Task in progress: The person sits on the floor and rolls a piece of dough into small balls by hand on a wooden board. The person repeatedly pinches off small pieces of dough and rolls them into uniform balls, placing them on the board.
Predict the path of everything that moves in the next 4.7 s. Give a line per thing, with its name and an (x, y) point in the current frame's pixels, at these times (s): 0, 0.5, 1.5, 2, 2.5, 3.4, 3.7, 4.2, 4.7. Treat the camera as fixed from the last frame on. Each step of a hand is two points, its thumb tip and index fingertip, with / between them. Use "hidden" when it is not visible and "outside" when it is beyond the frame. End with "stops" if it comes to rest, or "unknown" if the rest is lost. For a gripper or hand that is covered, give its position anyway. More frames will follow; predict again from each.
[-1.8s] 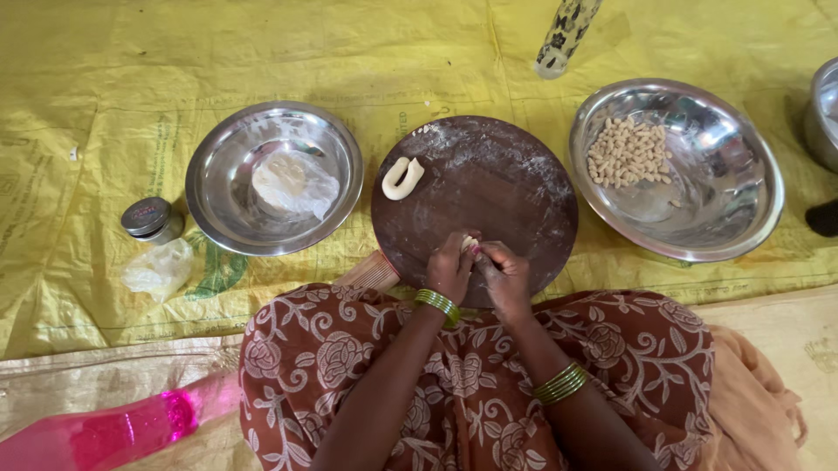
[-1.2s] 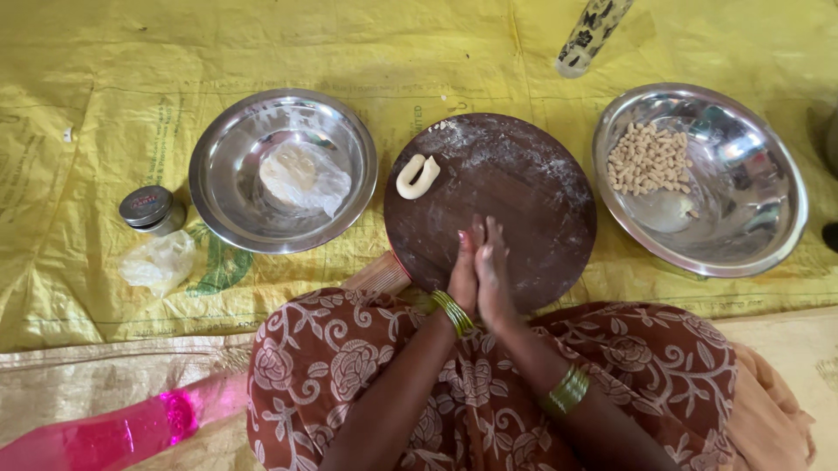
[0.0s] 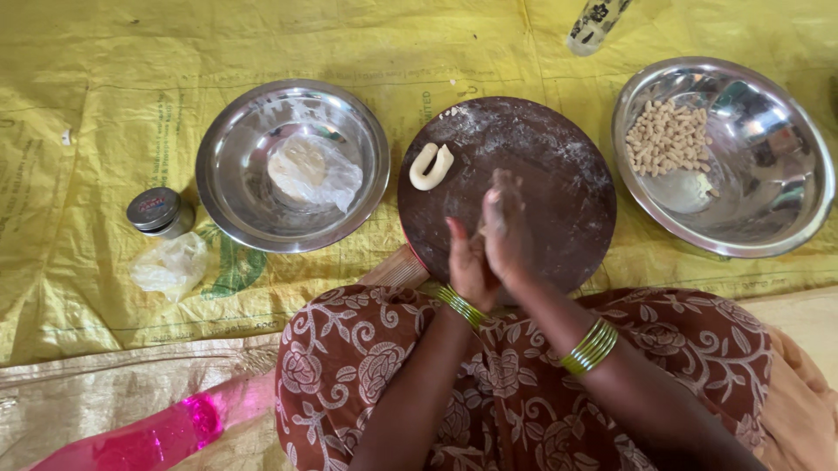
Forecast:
hand-rolled dough rope: hidden hidden (475, 269) (522, 282) (532, 243) (519, 262) (520, 262) (525, 248) (505, 247)
left hand: (443, 222)/(497, 201) (439, 210)/(461, 183) (399, 215)/(420, 176) (533, 242)/(556, 251) (548, 247)/(544, 243) (537, 247)/(536, 247) (535, 253)/(532, 256) (536, 251)/(536, 249) (513, 233)/(516, 230)
right hand: (496, 191)/(501, 167) (454, 238)/(459, 203) (472, 281)/(470, 249) (556, 237)/(553, 225) (558, 246)/(556, 232) (544, 253)/(543, 235) (544, 259)/(545, 245) (553, 257)/(552, 251) (589, 229)/(581, 217)

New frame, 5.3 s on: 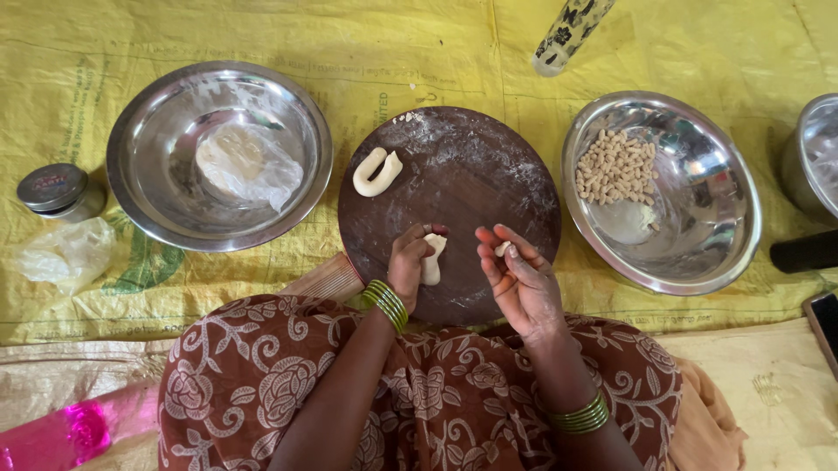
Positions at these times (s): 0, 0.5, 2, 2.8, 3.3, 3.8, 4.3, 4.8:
hand-rolled dough rope: (431, 259) (430, 258) (430, 257) (429, 256) (439, 259) (470, 287) (470, 277) (470, 275)
small dough ball: (503, 249) (521, 244) (515, 243) (523, 240) (496, 218) (499, 203) stops
left hand: (428, 248)/(445, 233) (427, 251)/(443, 233) (428, 249)/(442, 231) (425, 245)/(440, 229) (442, 237)/(447, 239) (465, 259)/(462, 237) (431, 232)/(480, 227) (449, 249)/(474, 233)
right hand: (513, 249)/(502, 233) (532, 244)/(519, 237) (522, 248)/(524, 228) (529, 241)/(519, 232) (515, 237)/(515, 221) (488, 249)/(484, 223) (502, 259)/(471, 254) (502, 226)/(496, 211)

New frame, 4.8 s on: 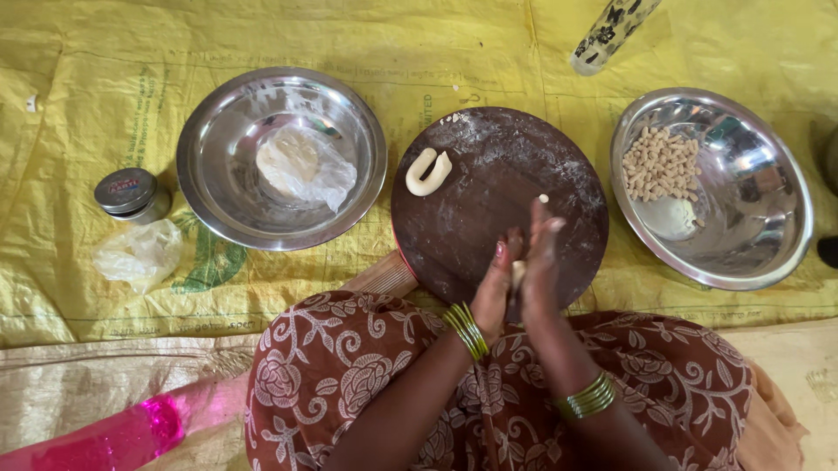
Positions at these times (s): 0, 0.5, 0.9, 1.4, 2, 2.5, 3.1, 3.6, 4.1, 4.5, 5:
hand-rolled dough rope: (517, 273) (467, 275) (537, 254) (452, 281) (552, 267) (458, 279) (490, 296) (509, 288) (505, 291) (491, 299) (483, 302)
left hand: (498, 248)/(518, 233) (460, 245)/(469, 200) (518, 286)/(524, 229) (425, 225)/(423, 188) (524, 284)/(544, 248) (432, 275)/(426, 217) (490, 230)/(520, 264) (532, 267)/(533, 266) (527, 271)/(526, 276) (522, 273)/(520, 280) (513, 275)/(511, 282)
right hand: (551, 224)/(539, 211) (472, 286)/(464, 216) (582, 185)/(564, 160) (462, 326)/(468, 257) (607, 199)/(568, 181) (462, 303)/(467, 249) (510, 270)/(506, 257) (547, 269)/(544, 256) (536, 282)/(534, 262) (530, 281)/(533, 271) (527, 285)/(530, 280)

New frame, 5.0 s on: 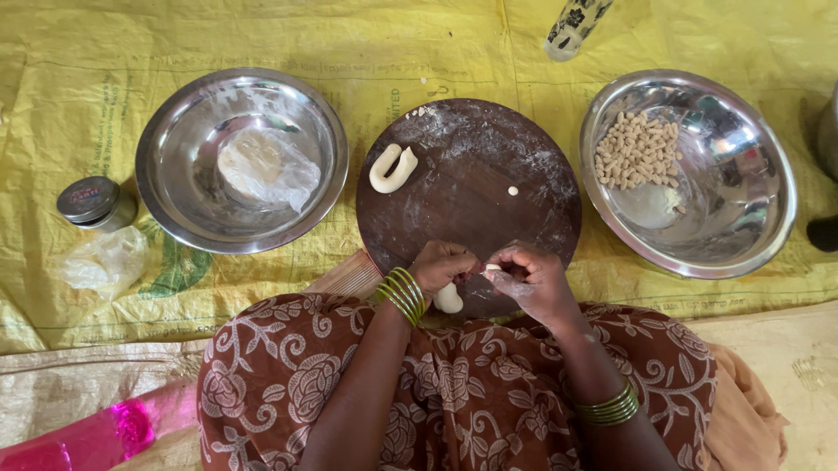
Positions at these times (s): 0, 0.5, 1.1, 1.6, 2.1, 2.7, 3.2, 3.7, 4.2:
hand-rolled dough rope: (448, 293) (450, 271) (445, 265) (446, 265) (448, 265) (464, 271) (442, 260) (460, 269) (480, 259)
small dough ball: (492, 267) (520, 236) (537, 234) (537, 236) (543, 238) (516, 229) (484, 219) stops
left hand: (477, 264)/(477, 272) (458, 237)/(469, 243) (435, 239)/(463, 221) (437, 241)/(465, 221) (437, 243)/(465, 223) (476, 237)/(487, 241) (434, 217)/(441, 226) (473, 230)/(480, 221) (486, 250)/(483, 230)
right hand: (488, 275)/(492, 269) (535, 244)/(528, 235) (551, 229)/(543, 222) (546, 228)/(531, 234) (546, 227)/(536, 231) (557, 218)/(559, 207) (492, 247)/(491, 242) (506, 250)/(502, 235) (484, 262)/(491, 250)

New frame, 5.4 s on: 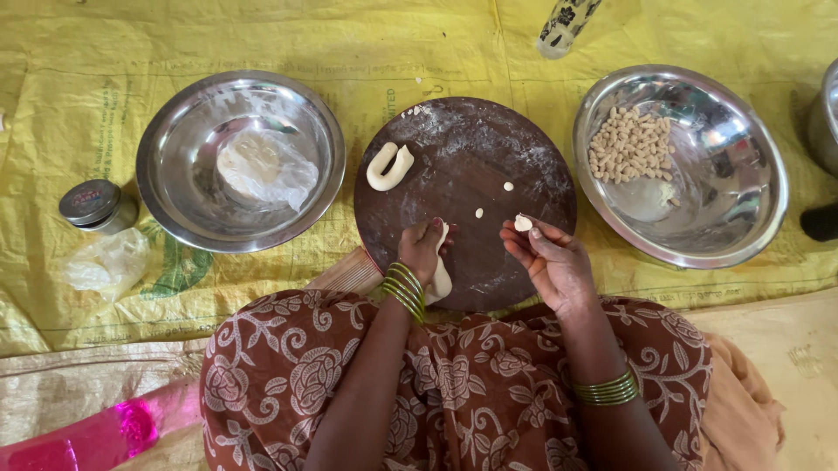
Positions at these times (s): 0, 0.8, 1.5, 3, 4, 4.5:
hand-rolled dough rope: (440, 268) (441, 269) (443, 270) (443, 269) (456, 283) (441, 292)
small dough ball: (522, 224) (535, 228) (526, 229) (526, 230) (500, 221) (500, 221)
left hand: (438, 220)/(453, 230) (439, 220)/(452, 232) (440, 224)/(452, 229) (440, 234)/(457, 232) (479, 262)/(460, 221) (482, 268)/(476, 280)
right hand: (535, 231)/(523, 221) (540, 226)/(534, 221) (543, 226)/(530, 225) (535, 229)/(527, 224) (481, 268)/(471, 242) (485, 272)/(484, 260)

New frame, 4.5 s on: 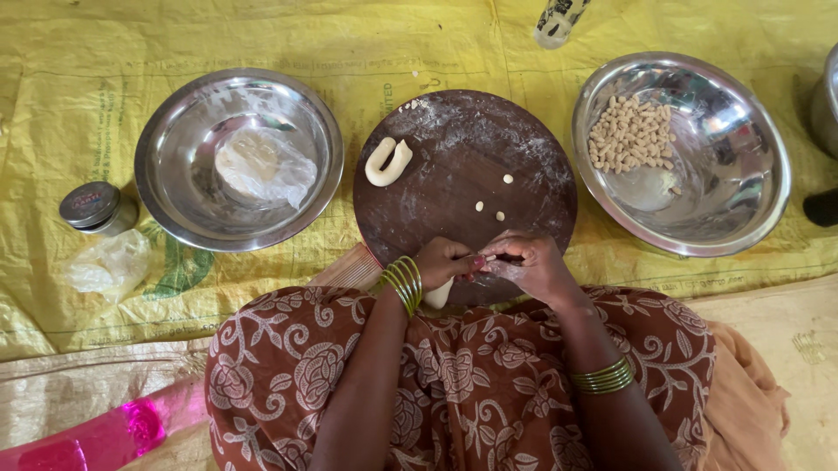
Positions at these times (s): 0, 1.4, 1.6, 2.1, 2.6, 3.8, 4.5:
hand-rolled dough rope: (441, 288) (446, 283) (445, 284) (447, 272) (454, 270) (453, 267) (442, 286)
small dough ball: hidden (549, 203) (537, 206) (551, 214) (549, 209) (495, 180) (495, 180)
left hand: (482, 263)/(477, 275) (473, 239)/(476, 253) (472, 240)/(475, 254) (459, 232)/(468, 244) (467, 233)/(479, 247) (469, 235)/(469, 238) (478, 267)/(474, 276)
right hand: (484, 267)/(483, 254) (557, 200)/(547, 201) (555, 207)/(541, 200) (563, 207)/(545, 206) (558, 209)/(553, 204) (494, 236)/(496, 229) (481, 273)/(476, 259)

